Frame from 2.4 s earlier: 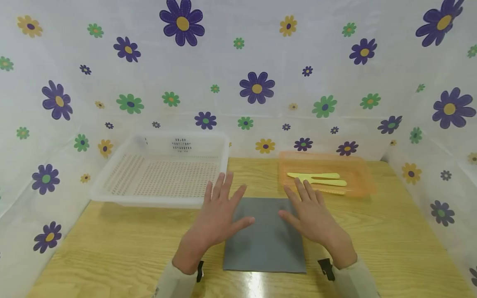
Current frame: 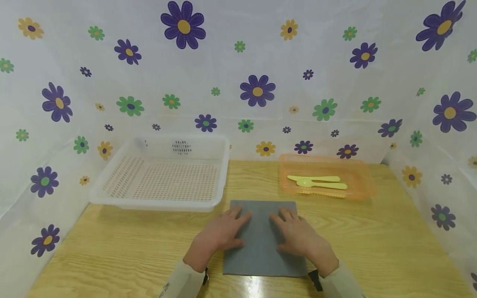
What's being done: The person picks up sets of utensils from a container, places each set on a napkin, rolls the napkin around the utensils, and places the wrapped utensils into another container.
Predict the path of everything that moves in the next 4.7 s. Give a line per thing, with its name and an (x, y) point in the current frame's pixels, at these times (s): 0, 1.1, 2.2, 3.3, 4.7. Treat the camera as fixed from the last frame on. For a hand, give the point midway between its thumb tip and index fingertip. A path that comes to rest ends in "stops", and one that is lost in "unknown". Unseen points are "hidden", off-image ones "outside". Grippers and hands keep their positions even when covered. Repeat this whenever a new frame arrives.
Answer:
right hand: (264, 227) (267, 229) (266, 229) (273, 239) (271, 235)

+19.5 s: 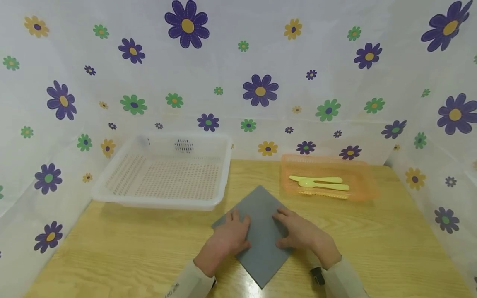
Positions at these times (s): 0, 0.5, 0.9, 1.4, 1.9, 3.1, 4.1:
left hand: (240, 225) (240, 225) (240, 225) (240, 226) (239, 228) (269, 198) (270, 181)
right hand: (265, 223) (266, 224) (267, 225) (267, 226) (267, 225) (290, 206) (307, 175)

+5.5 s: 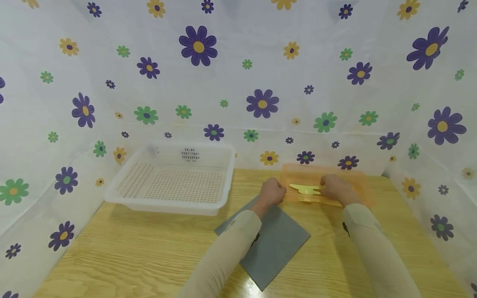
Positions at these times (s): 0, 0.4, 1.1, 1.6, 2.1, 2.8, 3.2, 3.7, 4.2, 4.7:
yellow plastic knife: (315, 188) (315, 187) (314, 186) (314, 181) (314, 169) (314, 167) (311, 166) (313, 166) (314, 165) (318, 164)
right hand: (309, 186) (309, 186) (305, 187) (306, 183) (304, 174) (302, 172) (300, 171) (300, 171) (302, 170) (303, 167)

